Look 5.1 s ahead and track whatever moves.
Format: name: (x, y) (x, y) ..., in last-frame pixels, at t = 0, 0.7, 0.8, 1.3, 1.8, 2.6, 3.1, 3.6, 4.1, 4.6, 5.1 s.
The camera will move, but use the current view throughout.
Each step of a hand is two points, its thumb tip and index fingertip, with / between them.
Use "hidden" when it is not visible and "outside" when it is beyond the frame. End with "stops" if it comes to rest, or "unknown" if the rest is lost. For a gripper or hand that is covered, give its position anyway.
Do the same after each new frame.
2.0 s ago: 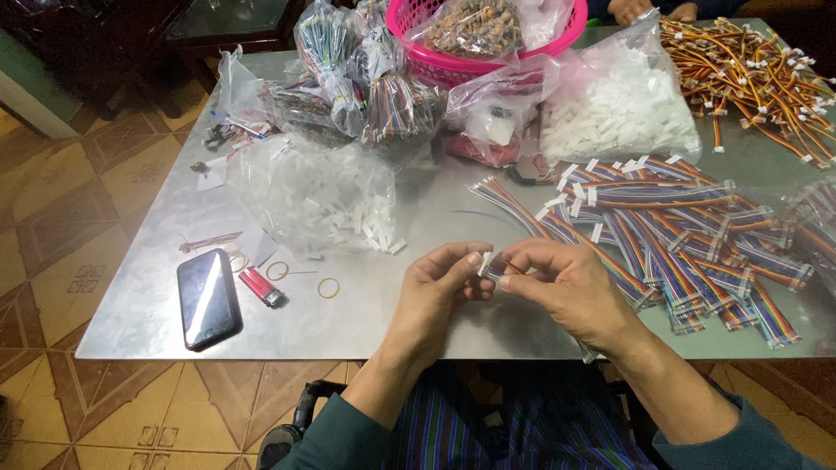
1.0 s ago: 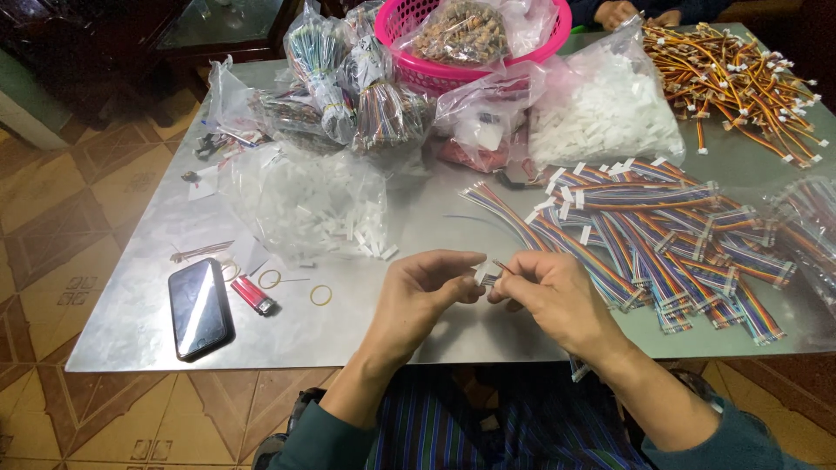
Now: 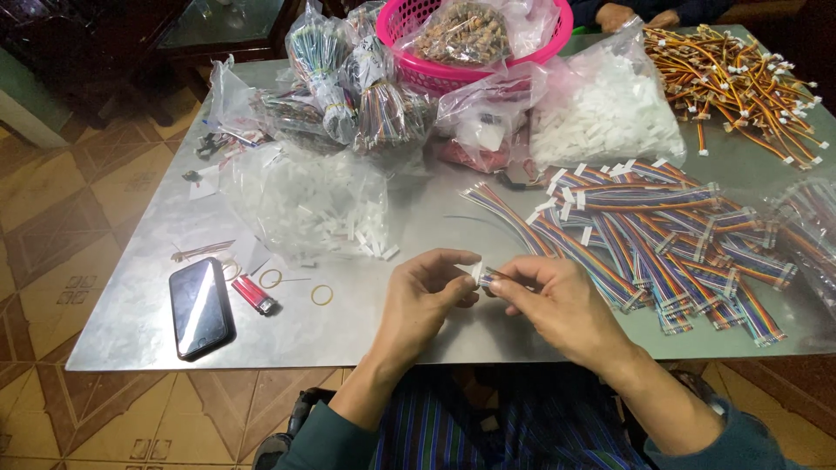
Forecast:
rainbow ribbon cable: (538, 311) (541, 307) (541, 309) (537, 309) (534, 313) (527, 316) (525, 317) (522, 319) (524, 323) (529, 326) (529, 328)
left hand: (475, 282)/(478, 259) (475, 280)/(478, 257) (473, 278)/(478, 256) (476, 279)/(480, 256) (473, 278)/(477, 258) (481, 272)/(482, 291) (478, 281)/(471, 257) (477, 283)/(476, 261) (478, 283)/(479, 264) (471, 273)/(480, 268) (473, 271)/(475, 288)

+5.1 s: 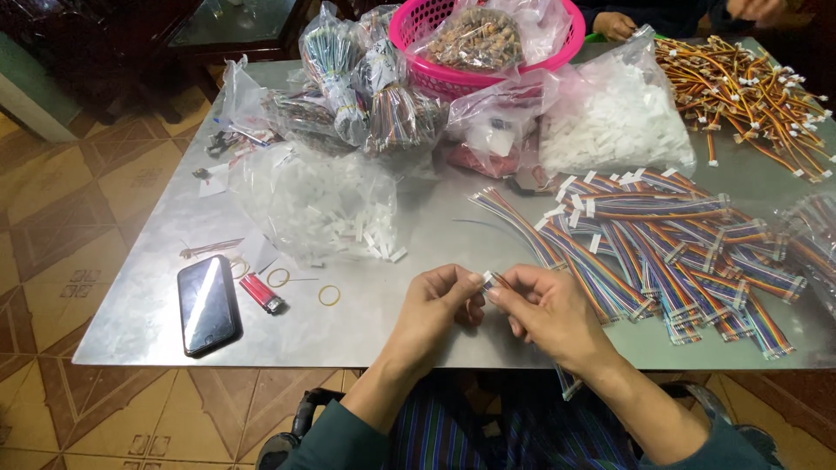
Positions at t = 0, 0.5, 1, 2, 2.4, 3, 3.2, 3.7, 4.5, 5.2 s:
rainbow ribbon cable: (538, 334) (539, 336) (526, 345) (509, 264) (524, 301) (513, 368) (508, 365) (504, 357) (542, 333) (550, 347)
white plastic connector: (487, 275) (488, 275) (485, 275) (502, 202) (519, 228) hidden hidden hidden (478, 295) (489, 288)
left hand: (482, 276)/(484, 293) (481, 276)/(485, 292) (482, 274)/(489, 289) (516, 329)/(501, 343) (533, 362)/(513, 367) (508, 294)/(494, 301) (501, 294)/(496, 298) (502, 299)/(490, 305) (482, 303)/(487, 284) (486, 281)/(491, 279)
right hand: (492, 290)/(494, 302) (487, 296)/(492, 302) (482, 296)/(487, 308) (505, 309)/(510, 309) (529, 260)/(533, 261) (497, 307)/(495, 309) (494, 311)/(496, 313) (492, 312)/(494, 317) (513, 286)/(513, 287) (512, 296)/(512, 300)

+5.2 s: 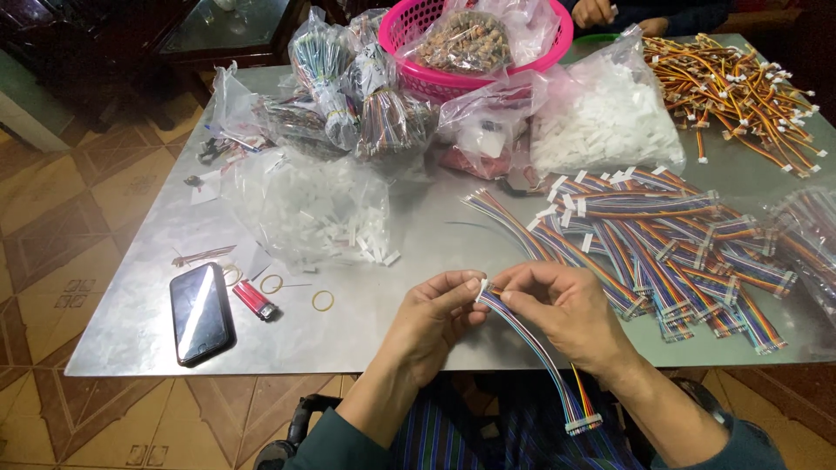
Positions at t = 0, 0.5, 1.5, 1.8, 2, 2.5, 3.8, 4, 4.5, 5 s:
rainbow ribbon cable: (543, 346) (549, 350) (513, 309) (513, 310) (512, 309) (510, 311) (620, 223) stops
rainbow ribbon cable: (508, 221) (508, 221) (508, 221) (508, 221) (508, 221) (508, 221) (508, 221) (517, 217) (493, 241) (487, 253)
white plastic connector: (482, 289) (489, 290) (484, 282) (484, 281) (484, 281) (485, 283) (550, 220) stops
left hand: (478, 282)/(483, 280) (487, 287)/(490, 281) (487, 293)/(484, 281) (484, 289)/(483, 278) (485, 292)/(482, 274) (485, 292)/(485, 277) (476, 285)/(468, 269) (484, 295)/(484, 289) (490, 297)/(476, 275) (480, 311)/(477, 320)
right hand: (504, 296)/(504, 300) (507, 295)/(507, 298) (507, 288)/(500, 294) (494, 291)/(494, 297) (509, 292)/(492, 295) (505, 292)/(492, 297) (564, 227)/(565, 228) (538, 260)/(555, 251) (493, 281)/(500, 293) (480, 303)/(486, 313)

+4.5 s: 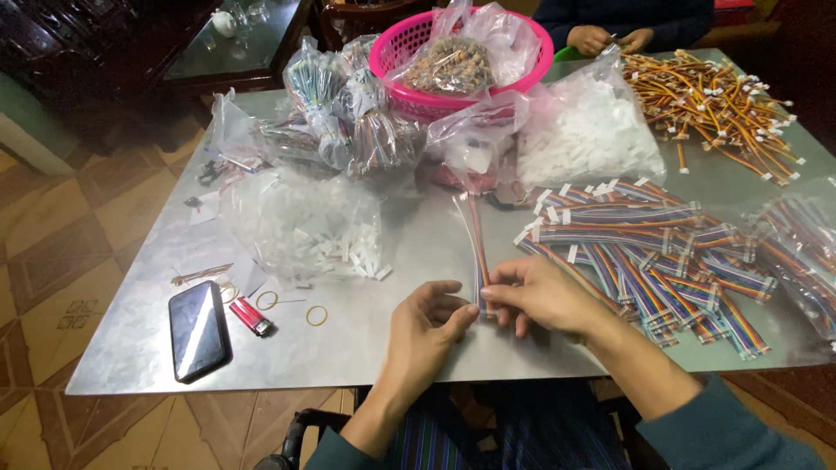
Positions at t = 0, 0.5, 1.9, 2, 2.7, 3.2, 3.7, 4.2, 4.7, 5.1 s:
rainbow ribbon cable: (475, 255) (469, 267) (514, 323) (513, 327) (502, 371) (506, 335) (523, 325) (528, 320) (521, 318) (535, 314)
left hand: (477, 309)/(464, 288) (468, 323)/(465, 331) (491, 378)/(478, 381) (484, 387)/(474, 388) (474, 316)/(473, 325) (462, 286)/(460, 292) (385, 280)/(383, 273) (433, 272)/(433, 273) (459, 285)/(461, 279) (469, 296)/(471, 282)
right hand: (482, 293)/(488, 304) (468, 315)/(474, 324) (512, 275)/(524, 273) (510, 279)/(512, 281) (470, 334)/(484, 345) (470, 297)/(476, 308) (477, 293)/(481, 300) (479, 290)/(483, 294) (466, 281)/(470, 285) (486, 279)/(487, 281)

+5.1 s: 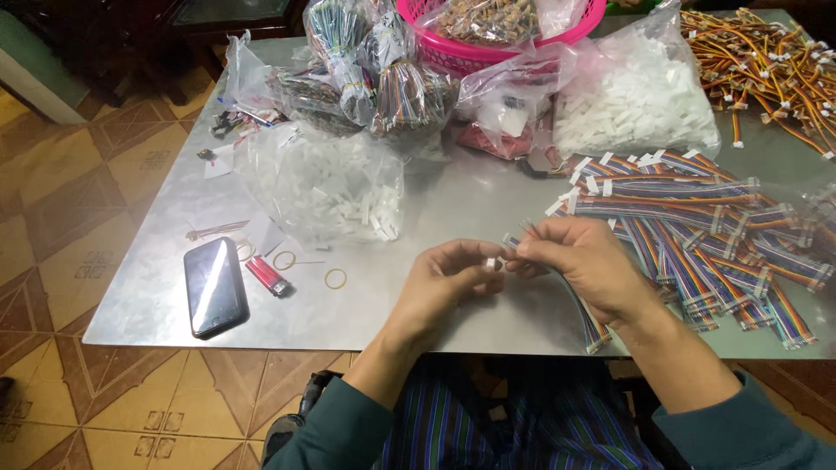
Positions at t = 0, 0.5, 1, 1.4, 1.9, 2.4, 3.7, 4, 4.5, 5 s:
rainbow ribbon cable: (570, 290) (556, 293) (554, 294) (554, 293) (557, 300) (553, 302) (557, 305) (552, 302) (552, 306) (547, 313)
white plastic connector: (492, 264) (476, 243) (486, 250) (487, 250) (491, 254) (489, 261) (487, 259) (489, 259) (490, 260) (502, 258)
left hand: (497, 268)/(498, 253) (480, 246)/(481, 234) (478, 244)/(488, 237) (481, 246)/(489, 235) (489, 256)/(490, 238) (485, 267)/(487, 245) (486, 268)/(490, 248) (483, 268)/(488, 245) (489, 268)/(493, 247) (496, 258)/(500, 275)
right hand: (516, 250)/(518, 253) (505, 262)/(503, 266) (496, 266)/(494, 265) (501, 267)/(497, 266) (502, 262)/(504, 277) (508, 265)/(502, 275) (504, 264)/(502, 272) (504, 270)/(499, 275) stops

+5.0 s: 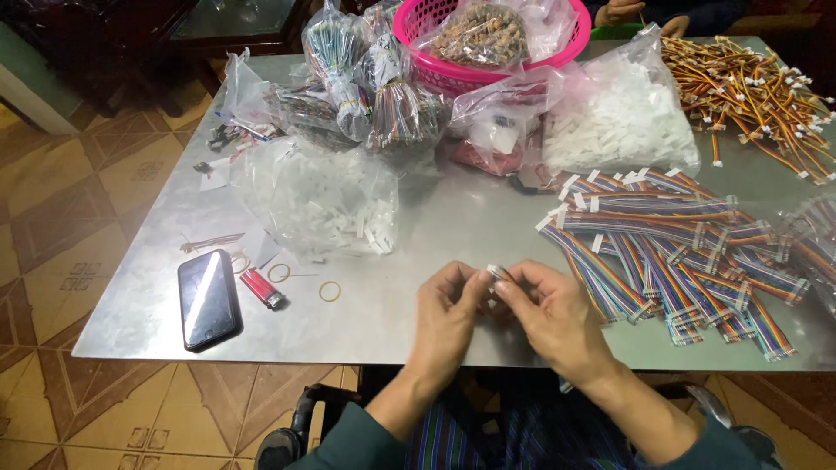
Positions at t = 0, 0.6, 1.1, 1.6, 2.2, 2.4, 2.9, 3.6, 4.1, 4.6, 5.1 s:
rainbow ribbon cable: (538, 324) (537, 326) (528, 323) (527, 329) (526, 333) (517, 341) (514, 269) (519, 288) (513, 350) (517, 364) (537, 331)
white plastic connector: (494, 270) (492, 269) (477, 269) (478, 273) (486, 267) (488, 271) (515, 198) (516, 215) (501, 241) (486, 267) (472, 292)
left hand: (488, 270)/(492, 287) (481, 269)/(485, 289) (485, 281)/(480, 261) (488, 284)/(484, 267) (485, 271)/(488, 272) (485, 274)/(483, 287) (520, 326)/(518, 338) (526, 347)/(518, 356) (508, 286)/(488, 263) (501, 290)/(493, 297) (483, 298)/(478, 290)
right hand: (497, 285)/(492, 291) (490, 283)/(490, 288) (488, 283)/(489, 285) (490, 290)/(492, 295) (485, 291)/(485, 296) (484, 293)/(491, 309) (526, 235)/(507, 254) (526, 256)/(531, 259) (497, 290)/(507, 306) (490, 309)/(497, 317) (507, 284)/(509, 285)

